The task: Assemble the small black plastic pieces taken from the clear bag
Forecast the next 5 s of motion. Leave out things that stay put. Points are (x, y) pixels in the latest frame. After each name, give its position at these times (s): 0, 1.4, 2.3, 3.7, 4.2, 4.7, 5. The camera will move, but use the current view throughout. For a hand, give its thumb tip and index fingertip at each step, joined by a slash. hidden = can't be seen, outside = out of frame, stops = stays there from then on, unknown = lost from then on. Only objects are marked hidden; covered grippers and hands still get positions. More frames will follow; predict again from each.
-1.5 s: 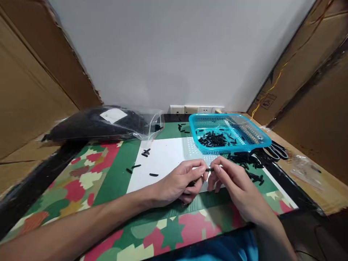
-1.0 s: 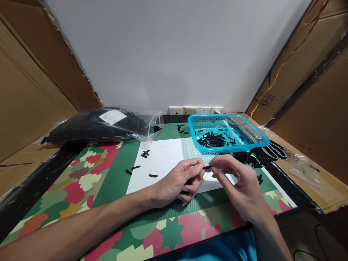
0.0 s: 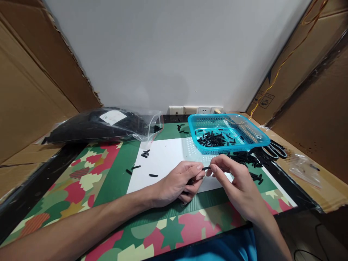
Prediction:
left hand: (206, 163)/(196, 179) (191, 147)/(205, 167) (201, 158)/(206, 175) (207, 166)/(201, 181) (205, 164)/(198, 179) (205, 163)/(200, 179) (204, 164)/(202, 177)
right hand: (211, 165)/(210, 174) (204, 162)/(200, 162) (197, 175)/(194, 181) (212, 168)/(209, 167) (212, 168)/(209, 169) (211, 170)/(208, 172) (209, 170)/(206, 173)

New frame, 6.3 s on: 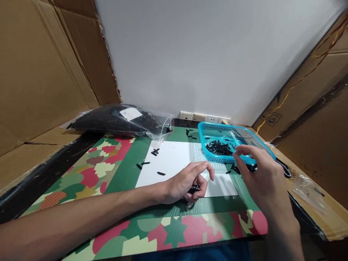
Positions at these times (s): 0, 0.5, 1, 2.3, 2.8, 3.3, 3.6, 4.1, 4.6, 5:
white pen-shaped tool: (189, 205) (190, 206) hidden (192, 202) (192, 202) (193, 202) (194, 200) (195, 200) stops
left hand: (210, 161)/(212, 179) (212, 162)/(210, 181) (209, 159)/(208, 182) (215, 168)/(207, 179) (216, 171)/(211, 183) (219, 175)/(212, 180) (217, 172)/(213, 177) (215, 169)/(213, 176) (216, 171)/(213, 174) (217, 173)/(213, 174)
right hand: (237, 157)/(237, 155) (198, 191)/(194, 199) (196, 192)/(193, 195) (220, 175)/(220, 173) (220, 175)/(220, 173) (222, 173)/(220, 174) (222, 176)/(221, 175) (221, 176)/(221, 170) stops

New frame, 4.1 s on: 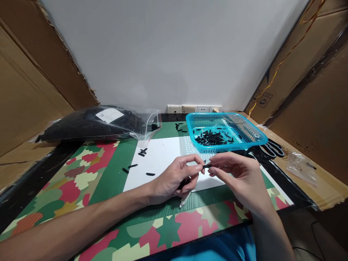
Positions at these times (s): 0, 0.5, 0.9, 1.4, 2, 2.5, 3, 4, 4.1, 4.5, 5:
white pen-shaped tool: (184, 200) (185, 198) (185, 198) (184, 201) (182, 204) (183, 204) (183, 205) (186, 198) (188, 194) (187, 194) (185, 200)
small black plastic piece: (207, 166) (206, 166) (206, 166) (228, 134) hidden hidden hidden hidden hidden hidden hidden
left hand: (203, 165)/(202, 172) (204, 166)/(202, 169) (205, 169)/(202, 169) (196, 157)/(204, 170) (194, 152)/(205, 172) (203, 165)/(197, 183) (204, 166)/(197, 179) (202, 164)/(201, 180) (202, 163)/(201, 179) (199, 164)/(196, 176) (200, 162)/(188, 181)
right hand: (209, 170)/(210, 164) (210, 169)/(211, 167) (211, 169)/(210, 166) (236, 139)/(230, 138) (186, 183)/(183, 192) (204, 171)/(203, 179) (203, 172)/(201, 175) (207, 168)/(207, 175) (206, 169)/(207, 176) (211, 166)/(210, 171) (206, 170)/(206, 175)

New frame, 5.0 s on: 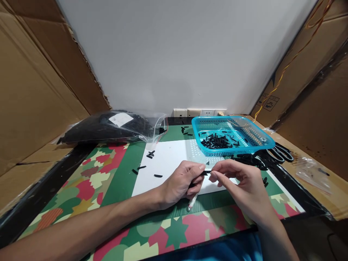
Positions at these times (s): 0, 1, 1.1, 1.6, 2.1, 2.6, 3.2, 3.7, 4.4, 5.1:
small black plastic piece: (208, 172) (211, 170) (211, 170) (211, 170) (238, 146) hidden hidden hidden hidden hidden
left hand: (207, 164)/(195, 182) (209, 167)/(203, 179) (209, 167)/(203, 179) (209, 164)/(204, 180) (209, 163)/(203, 173) (209, 165)/(207, 173) stops
right hand: (213, 172)/(213, 177) (215, 167)/(215, 176) (215, 167)/(215, 177) (217, 165)/(212, 176) (243, 146)/(241, 148) (212, 171)/(211, 180) (216, 166)/(214, 177) (213, 166)/(211, 180) (217, 166)/(210, 172) (217, 164)/(214, 178)

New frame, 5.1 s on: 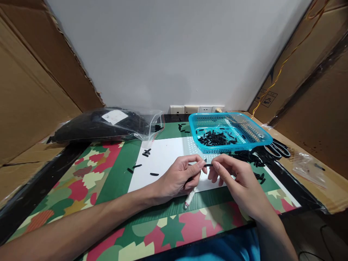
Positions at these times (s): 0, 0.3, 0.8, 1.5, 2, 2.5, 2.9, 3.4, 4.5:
white pen-shaped tool: (190, 196) (190, 197) (190, 197) (190, 197) (188, 200) (187, 200) (186, 203) (186, 207) (188, 199)
left hand: (206, 162)/(204, 172) (205, 161)/(204, 172) (206, 162)/(205, 174) (204, 160)/(200, 176) (204, 161)/(203, 177) (195, 152)/(204, 170) (197, 153)/(204, 170) (196, 151)/(202, 168) (203, 158)/(199, 174)
right hand: (214, 162)/(211, 176) (213, 163)/(211, 177) (213, 163)/(213, 180) (212, 165)/(212, 177) (216, 166)/(215, 178) (206, 166)/(206, 171) (187, 185)/(185, 191) (184, 184)/(184, 191) (208, 168)/(207, 173)

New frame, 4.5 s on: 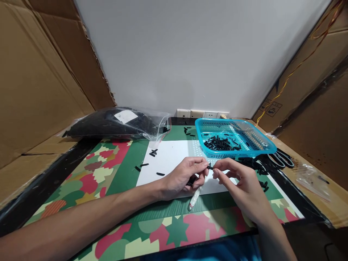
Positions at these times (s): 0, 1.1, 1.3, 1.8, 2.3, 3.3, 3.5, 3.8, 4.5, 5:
left hand: (210, 160)/(205, 175) (209, 162)/(207, 171) (210, 162)/(209, 168) (209, 162)/(210, 171) (209, 163)/(209, 174) (204, 153)/(210, 166) (199, 151)/(211, 166) (194, 147)/(207, 165) (200, 152)/(205, 169) (215, 173)/(210, 174)
right hand: (215, 170)/(213, 174) (219, 169)/(215, 169) (220, 169)/(217, 169) (219, 168)/(216, 168) (220, 167)/(216, 171) (194, 183)/(192, 187) (192, 187)/(185, 186) (195, 184)/(186, 190) (196, 184)/(186, 184) (214, 168)/(213, 171)

